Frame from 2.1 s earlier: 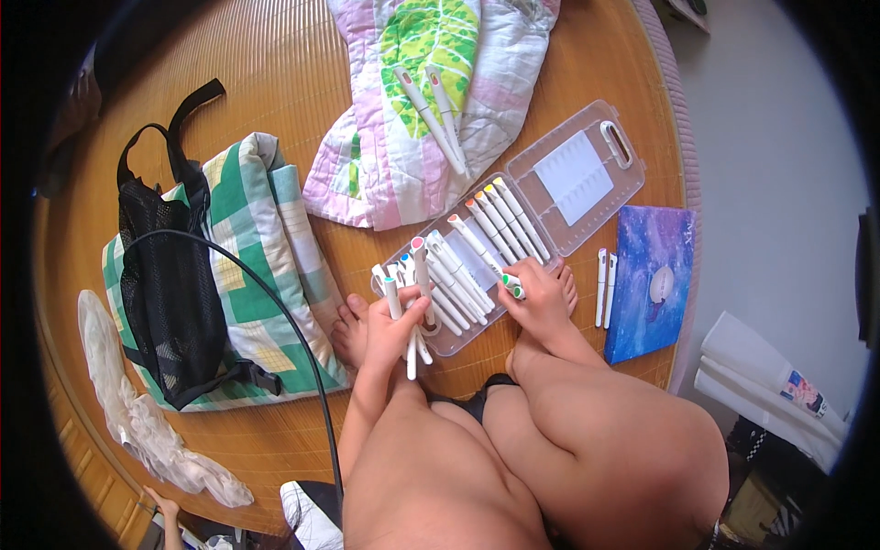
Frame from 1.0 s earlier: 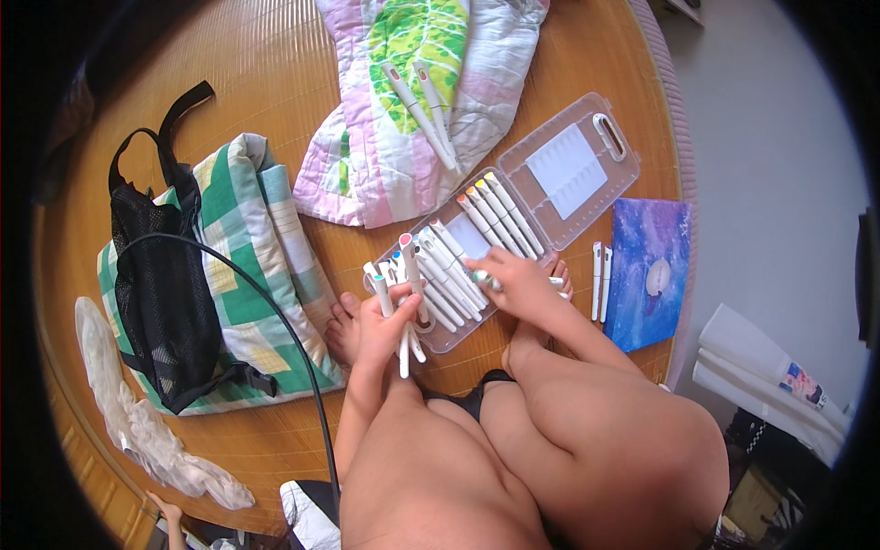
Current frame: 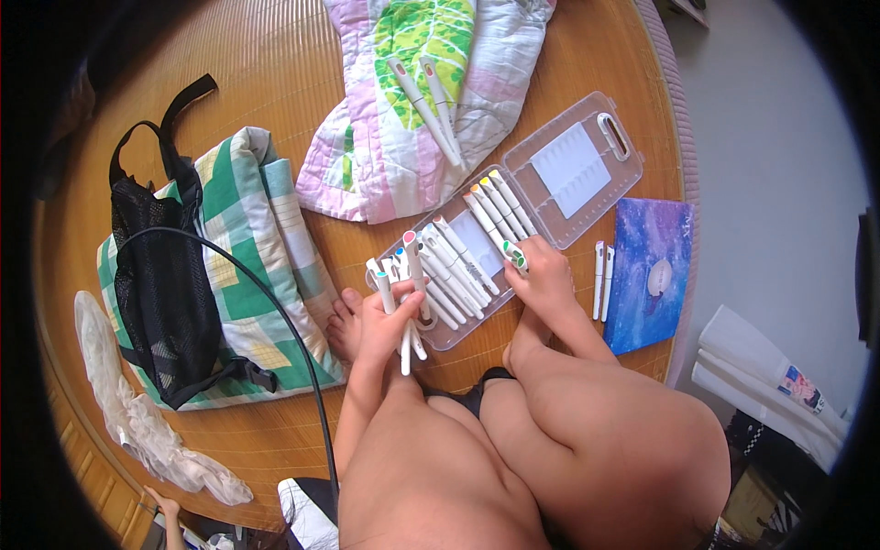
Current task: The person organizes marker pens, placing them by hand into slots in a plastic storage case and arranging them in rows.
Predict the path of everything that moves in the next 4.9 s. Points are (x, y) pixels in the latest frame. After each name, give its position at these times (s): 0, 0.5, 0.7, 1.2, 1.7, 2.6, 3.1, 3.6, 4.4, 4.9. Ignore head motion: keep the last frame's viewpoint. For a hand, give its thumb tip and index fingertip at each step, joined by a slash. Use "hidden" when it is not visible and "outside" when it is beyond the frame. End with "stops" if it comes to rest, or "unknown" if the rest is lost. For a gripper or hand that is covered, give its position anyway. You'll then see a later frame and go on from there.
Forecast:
bunch of white markers with green caps: (518, 258) (510, 278) (513, 282) (511, 248) (523, 245) (539, 247) (506, 235) (511, 259) (517, 218) (516, 232)
white marker with red-orange cap: (488, 227) (474, 244) stops
white marker with orange cap: (495, 217) (495, 217) (495, 217) (494, 216) (495, 215) (497, 215) (484, 220) (479, 234) stops
right hand: (510, 262)/(516, 252) (491, 280)/(483, 244) (492, 283)/(476, 244) (497, 252)/(492, 226) (501, 236)/(515, 230) (506, 238)/(517, 225) (497, 242)/(494, 220) (498, 258)/(481, 230) (509, 221)/(517, 202) (506, 234)/(510, 220)

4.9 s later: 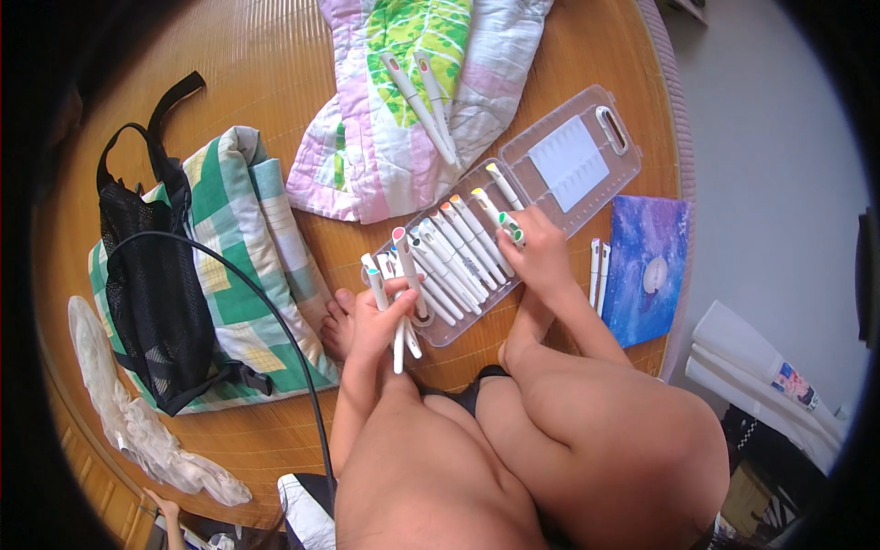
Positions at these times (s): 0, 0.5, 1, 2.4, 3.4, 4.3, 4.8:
bunch of white markers with pink and red caps: (396, 296) (396, 297) (394, 294) (396, 297) (409, 312) (391, 278) (319, 190)
bunch of white markers with green caps: (513, 230) (508, 228) (503, 220) (505, 217) (511, 297) (486, 253) (502, 153)
white marker with pale yellow cap: (512, 197) (512, 197) (511, 195) (493, 210) (500, 225) stops
white marker with turquoise cap: (385, 308) (385, 310) (383, 308) (385, 309) (435, 350) (390, 293) (326, 181)
left hand: (413, 291)/(418, 277) (413, 292)/(418, 275) (412, 290)/(417, 276) (413, 293)/(419, 277) (434, 315)/(437, 295) (416, 285)/(409, 263) (343, 186)/(344, 193)
right hand: (502, 232)/(507, 217) (495, 230)/(492, 210) (488, 224)/(494, 217) (498, 219)/(494, 200) (459, 320)/(457, 302) (442, 266)/(445, 238) (446, 162)/(459, 133)

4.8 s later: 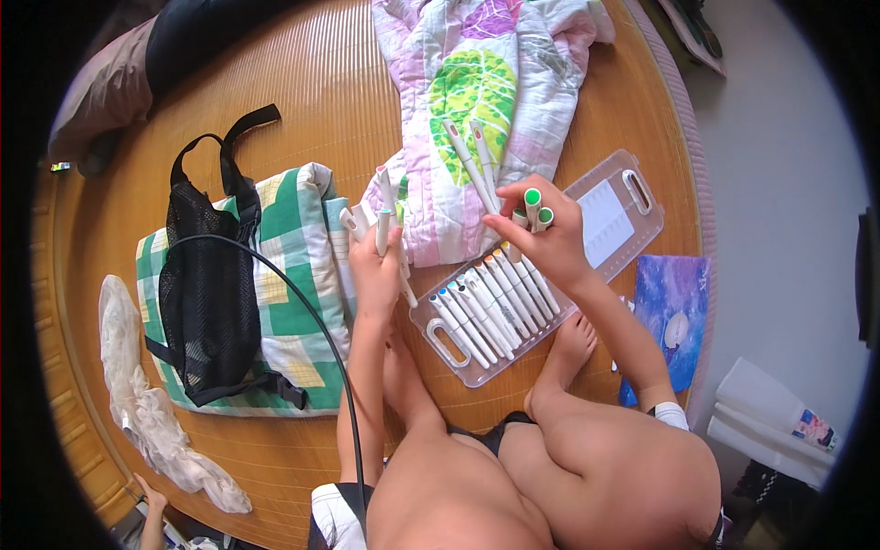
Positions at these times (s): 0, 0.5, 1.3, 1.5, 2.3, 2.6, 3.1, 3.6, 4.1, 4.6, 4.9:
bunch of white markers with pink and red caps: (377, 234) (376, 239) (378, 236) (372, 234) (378, 247) (386, 257) (369, 230) (363, 220) (367, 221) (376, 227) (386, 232)
bunch of white markers with green caps: (535, 213) (542, 150) (535, 199) (459, 306) (474, 280) (471, 293) (548, 262) (569, 151) (570, 161) stops
pair of white markers with pink caps: (477, 165) (477, 165) (477, 165) (477, 165) (477, 165) (477, 165) (477, 165) (477, 165) (477, 165) (460, 195) (452, 279)
white marker with turquoise cap: (384, 227) (383, 233) (386, 229) (381, 230) (413, 273) (442, 296) (518, 304) (558, 163) stops
left hand: (398, 232)/(398, 239) (396, 234)/(388, 227) (397, 235)/(394, 239) (399, 236)/(394, 228) (421, 262)/(404, 231) (437, 281)/(422, 249) (388, 257)/(388, 227) (380, 246)/(372, 215) (378, 253)/(360, 222) (395, 251)/(364, 225) (405, 253)/(365, 222)
right hand: (489, 218)/(501, 195) (506, 158)/(520, 150) (504, 191)/(497, 194) (439, 293)/(432, 296) (437, 295)/(434, 264) (428, 307)/(432, 291) (527, 246)/(522, 247) (551, 117)/(557, 118) (517, 139)/(538, 126) (465, 217)/(477, 202) (437, 274)/(462, 266)

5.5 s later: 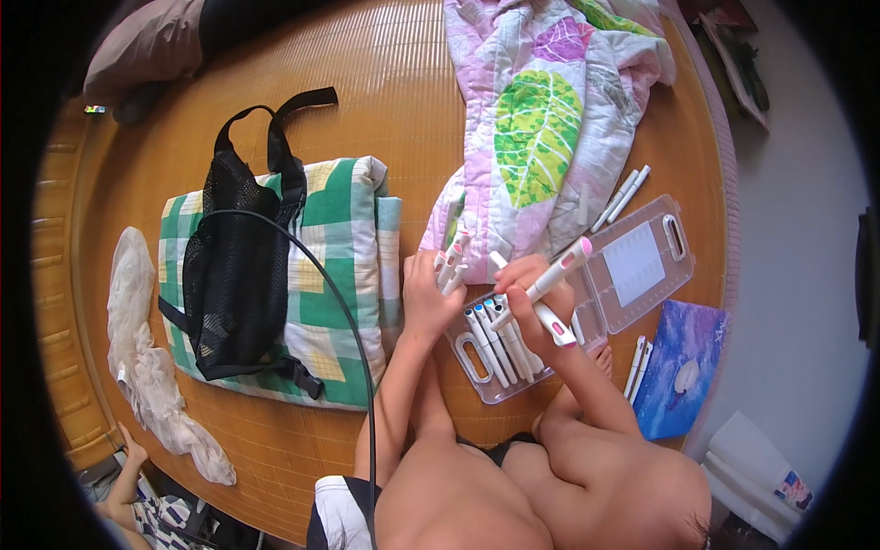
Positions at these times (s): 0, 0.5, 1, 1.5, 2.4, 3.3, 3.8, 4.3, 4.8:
bunch of white markers with pink and red caps: (451, 265) (444, 304) (428, 299) (415, 302) (415, 234) stops
pair of white markers with pink caps: (546, 291) (502, 293) (470, 283) (439, 300) (425, 244) (428, 251) stops
white marker with light purple cap: (634, 367) (634, 367) (634, 367) (634, 367) (632, 361) (618, 291) (637, 294) stops
white marker with dark purple cap: (642, 373) (642, 373) (642, 373) (642, 373) (642, 373) (642, 373) (642, 373) (626, 372) (579, 297)
left hand: (455, 277)/(443, 260) (469, 296)/(452, 287) (452, 294)/(437, 279) (431, 294)/(420, 252) (418, 250)/(408, 215) (540, 338)/(549, 289) (543, 341)/(555, 292) (537, 345)/(549, 294) (534, 346)/(552, 299)
right hand: (507, 285)/(509, 293) (462, 299)/(466, 283) (431, 310)/(443, 287) (430, 330)/(418, 289) (613, 373)/(623, 365) (561, 311)/(560, 293) (618, 358)/(629, 345) (617, 376)/(628, 364) (564, 295)/(569, 279)

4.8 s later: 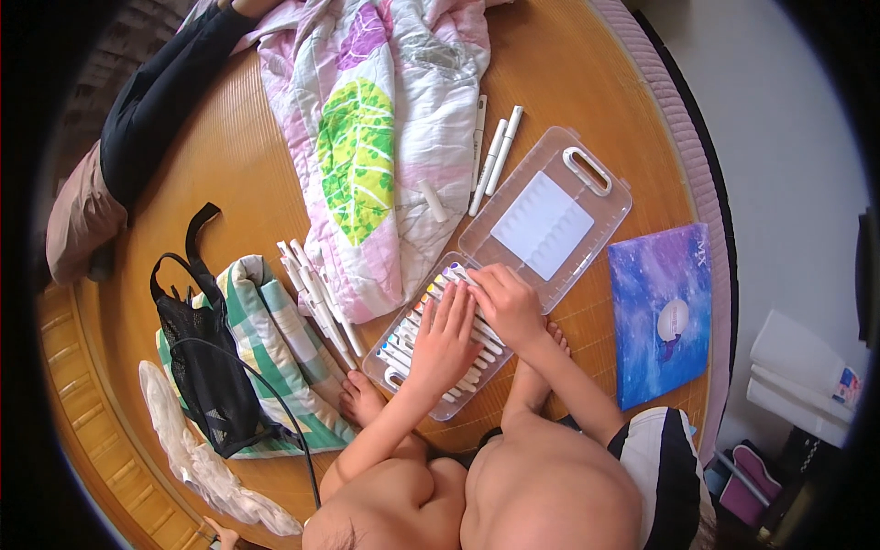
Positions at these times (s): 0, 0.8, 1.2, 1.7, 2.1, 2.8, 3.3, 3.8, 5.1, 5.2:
left hand: (475, 347)/(469, 296) (432, 313)/(428, 296) (437, 310)/(435, 296) (440, 300)/(447, 288) (446, 292)/(450, 281) (440, 290)/(446, 281) (462, 327)/(454, 294) (473, 332)/(454, 284) (497, 338)/(464, 287) (493, 340)/(462, 287)
right hand: (476, 291)/(471, 273) (464, 305)/(467, 283) (482, 293)/(478, 279) (477, 289)/(475, 279) (479, 289)/(470, 278) (484, 310)/(478, 303) (525, 326)/(524, 318) (518, 328)/(525, 322) (523, 312)/(532, 304) (522, 314)/(533, 306)

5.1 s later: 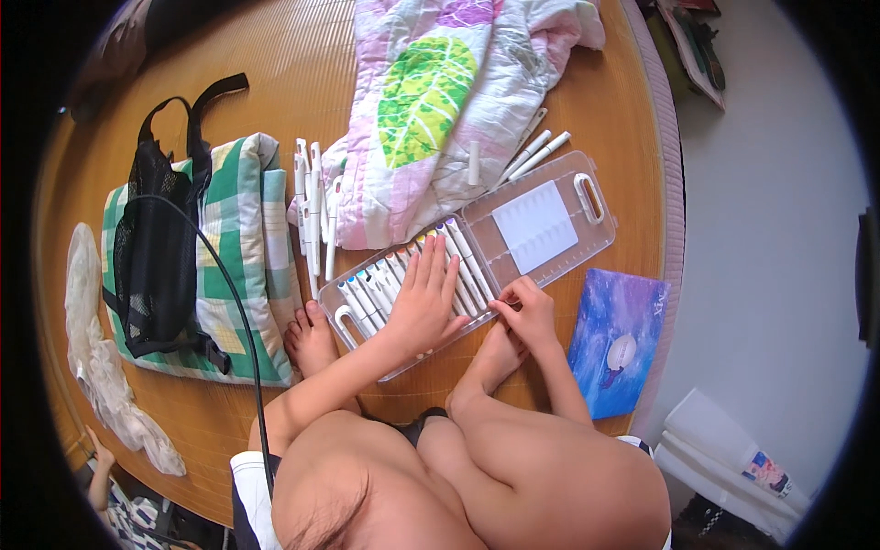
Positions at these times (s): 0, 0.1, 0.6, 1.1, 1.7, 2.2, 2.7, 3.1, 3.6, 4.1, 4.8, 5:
left hand: (467, 318)/(455, 258) (461, 319)/(453, 257) (437, 328)/(439, 279) (425, 338)/(431, 307) (427, 345)/(430, 308) (430, 347)/(429, 308) (428, 345)/(432, 303) (429, 352)/(433, 303) (432, 356)/(434, 304) (405, 347)/(410, 326) (388, 335)/(381, 292) (380, 356)/(353, 287)
right hand: (494, 303)/(505, 298) (493, 304)/(505, 300) (486, 317)/(496, 299) (480, 317)/(490, 301) (469, 322)/(473, 294) (461, 326)/(459, 295) (458, 332)/(440, 299) (454, 335)/(431, 290) (442, 336)/(433, 287) (433, 344)/(421, 290) (430, 346)/(418, 294) (424, 348)/(404, 296)

